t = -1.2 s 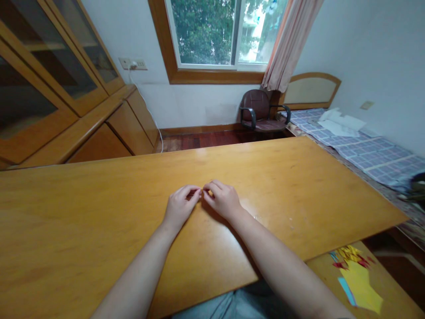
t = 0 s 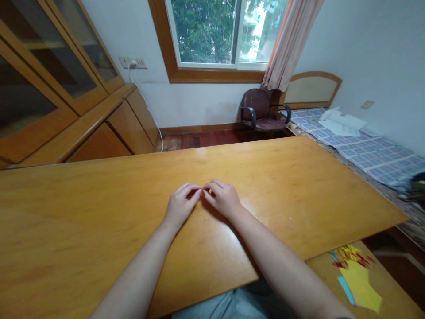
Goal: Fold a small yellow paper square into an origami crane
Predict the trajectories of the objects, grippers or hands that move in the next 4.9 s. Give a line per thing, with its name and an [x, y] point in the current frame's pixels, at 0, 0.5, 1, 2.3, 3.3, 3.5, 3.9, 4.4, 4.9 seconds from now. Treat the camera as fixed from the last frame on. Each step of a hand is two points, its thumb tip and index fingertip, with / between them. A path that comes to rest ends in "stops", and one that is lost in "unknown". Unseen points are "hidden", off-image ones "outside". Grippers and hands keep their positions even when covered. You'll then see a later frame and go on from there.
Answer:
left hand: [200, 191]/[202, 193] [200, 191]/[201, 193] [200, 191]/[201, 192] [197, 190]/[199, 191] [198, 189]/[199, 188] [197, 189]/[199, 189] [201, 193]/[201, 190] [196, 186]/[195, 185] [197, 185]/[197, 184]
right hand: [205, 191]/[204, 191] [205, 192]/[204, 191] [204, 191]/[204, 191] [206, 191]/[204, 192] [205, 192]/[204, 193] [205, 193]/[203, 194] [204, 194]/[203, 194] [211, 184]/[208, 182] [207, 185]/[209, 184]

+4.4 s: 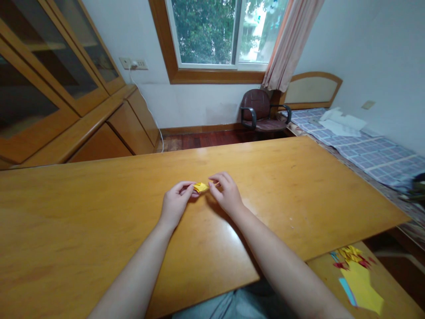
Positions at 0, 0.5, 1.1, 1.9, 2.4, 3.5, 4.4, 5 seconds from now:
left hand: [196, 186]/[195, 185] [197, 186]/[197, 184] [201, 191]/[201, 186] [197, 195]/[200, 189] [199, 194]/[201, 190] stops
right hand: [211, 185]/[209, 182] [207, 185]/[209, 185] [205, 188]/[206, 188] [200, 197]/[197, 194] [201, 197]/[201, 196] [205, 192]/[203, 185] [206, 191]/[202, 188] [204, 192]/[202, 188]

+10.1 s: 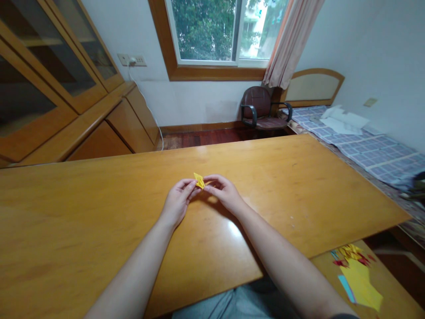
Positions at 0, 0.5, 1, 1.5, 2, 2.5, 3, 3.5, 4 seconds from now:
left hand: [197, 183]/[196, 182] [198, 184]/[197, 183] [204, 191]/[203, 188] [202, 192]/[202, 191] [199, 190]/[199, 190] [199, 189]/[200, 185] [196, 186]/[198, 184] [195, 184]/[195, 182] [197, 188]/[198, 182]

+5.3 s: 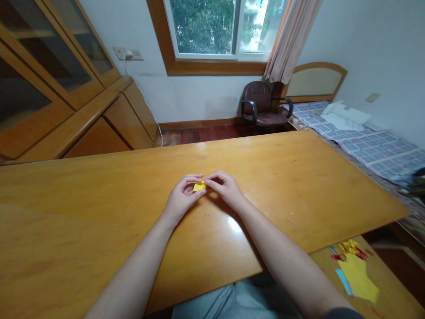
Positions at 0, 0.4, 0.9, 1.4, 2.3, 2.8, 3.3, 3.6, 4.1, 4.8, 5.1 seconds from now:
left hand: [205, 191]/[201, 184] [201, 188]/[200, 187] [202, 188]/[202, 184] [201, 187]/[199, 182] [199, 188]/[198, 183] [196, 187]/[195, 186] [193, 185]/[193, 184] [195, 187]/[193, 183] [190, 184]/[193, 184] [196, 184]/[197, 181] [195, 183]/[196, 182]
right hand: [206, 183]/[206, 183] [204, 186]/[203, 184] [206, 184]/[205, 183] [204, 186]/[205, 184] [202, 186]/[205, 187] [200, 189]/[201, 190] [199, 188]/[202, 190] [200, 187]/[202, 189] [199, 188]/[202, 190] [201, 188]/[203, 190] [203, 185]/[206, 188]

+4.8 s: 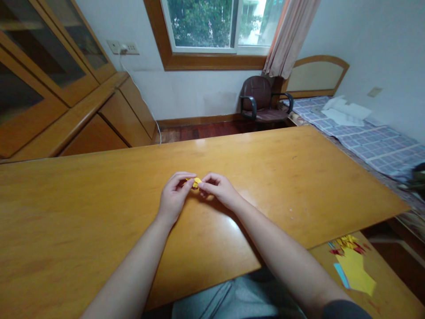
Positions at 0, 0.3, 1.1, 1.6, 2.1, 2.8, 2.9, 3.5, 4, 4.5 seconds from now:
left hand: [194, 181]/[195, 179] [193, 180]/[194, 179] [199, 186]/[199, 181] [195, 184]/[197, 181] [198, 187]/[199, 181] [198, 187]/[198, 185] [198, 188]/[198, 184] [198, 186]/[196, 183] [198, 189]/[198, 188] [200, 189]/[200, 181]
right hand: [199, 185]/[202, 187] [201, 182]/[204, 185] [205, 178]/[205, 180] [203, 184]/[202, 178] [206, 182]/[202, 181] [204, 185]/[202, 185] [204, 185]/[202, 184] [204, 186]/[201, 186] [201, 187]/[200, 174] [202, 188]/[203, 187]

